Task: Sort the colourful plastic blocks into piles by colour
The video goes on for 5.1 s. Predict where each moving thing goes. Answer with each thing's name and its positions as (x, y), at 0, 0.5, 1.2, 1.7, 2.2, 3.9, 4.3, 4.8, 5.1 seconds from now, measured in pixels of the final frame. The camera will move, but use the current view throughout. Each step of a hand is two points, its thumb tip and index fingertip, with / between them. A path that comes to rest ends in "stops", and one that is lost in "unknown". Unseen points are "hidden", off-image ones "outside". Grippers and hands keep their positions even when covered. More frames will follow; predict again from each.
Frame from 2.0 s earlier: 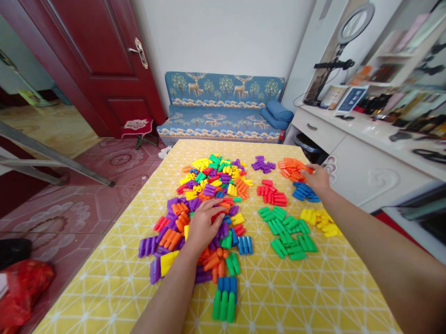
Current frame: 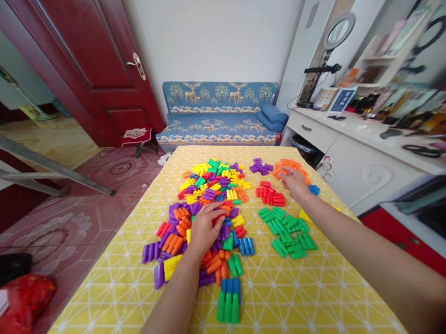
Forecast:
orange plastic block: (284, 172) (302, 166) (295, 169) hidden hidden hidden hidden hidden hidden
yellow plastic block: (232, 195) (232, 195) (232, 195) (232, 194) (231, 197) (349, 225) (342, 240) stops
right hand: (278, 175)/(280, 169) (298, 168)/(305, 164) (289, 171)/(298, 163) (237, 200)/(229, 190) (228, 201)/(226, 193) (341, 216)/(344, 213) (261, 219)/(256, 212) (237, 222)/(238, 210) (242, 219)/(242, 214)

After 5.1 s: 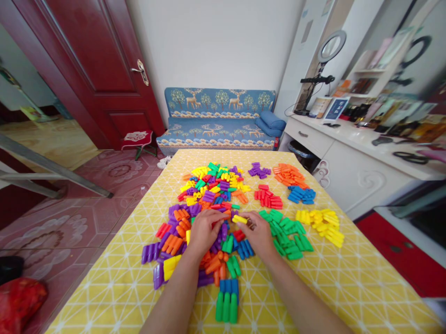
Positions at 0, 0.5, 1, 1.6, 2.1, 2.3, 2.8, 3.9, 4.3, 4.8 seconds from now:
yellow plastic block: (240, 220) (335, 217) (338, 225) (340, 226) (332, 229) stops
green plastic block: hidden hidden hidden hidden hidden hidden (224, 193) (277, 215) stops
red plastic block: (239, 235) (239, 235) (239, 235) (239, 235) (239, 235) (239, 235) (239, 235) (239, 235) (239, 234) (241, 223)
left hand: (222, 220)/(230, 215) (222, 220)/(229, 217) (222, 220)/(228, 218) (221, 221)/(228, 218) (221, 220)/(227, 219) (221, 220)/(227, 218) (220, 216)/(220, 203) (224, 219)/(227, 216) stops
right hand: (241, 221)/(240, 216) (332, 217)/(336, 217) (334, 220)/(333, 219) (336, 220)/(336, 219) (271, 211)/(265, 205) (244, 197)/(239, 187) (226, 197)/(224, 194) (273, 212)/(269, 208) (243, 239)/(234, 227) (239, 227)/(237, 223)

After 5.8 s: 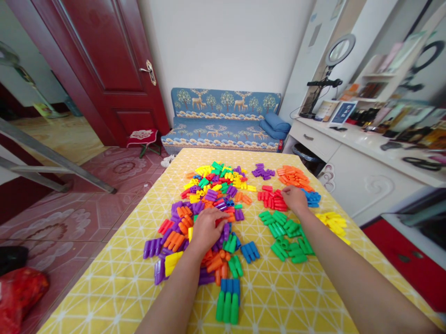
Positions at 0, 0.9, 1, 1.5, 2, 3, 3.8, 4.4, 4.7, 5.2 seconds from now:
purple plastic block: (239, 215) (241, 218) (241, 219) (241, 219) (238, 218) (238, 215) (241, 220) (233, 226) (234, 226) (234, 221)
left hand: (225, 220)/(230, 217) (227, 219)/(229, 222) (227, 219)/(229, 222) (229, 221)/(232, 214) (231, 224)/(232, 207) (216, 200)/(217, 188) (221, 204)/(220, 197) (215, 211)/(225, 205) (217, 210)/(226, 204) (220, 201)/(225, 199)
right hand: (283, 193)/(282, 194) (241, 223)/(234, 214) (240, 223)/(234, 214) (238, 223)/(235, 214) (243, 214)/(238, 211) (238, 219)/(233, 206) (234, 219)/(234, 224) (228, 234)/(225, 227) (226, 230)/(228, 230) (236, 213)/(237, 206)

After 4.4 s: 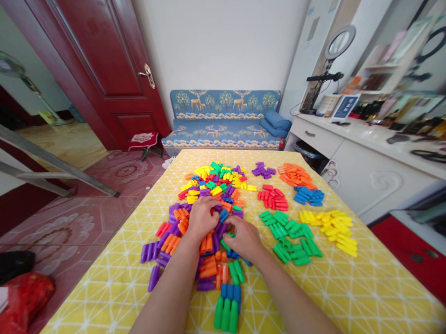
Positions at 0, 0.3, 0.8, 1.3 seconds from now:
purple plastic block: (217, 210) (219, 213) (219, 202) (215, 199)
left hand: (213, 212)/(224, 206) (216, 211)/(225, 204) (218, 202)/(224, 199) (215, 200)/(219, 197)
right hand: (227, 236)/(224, 228) (225, 232)/(227, 232) (234, 214)/(236, 206) (236, 213)/(236, 215)

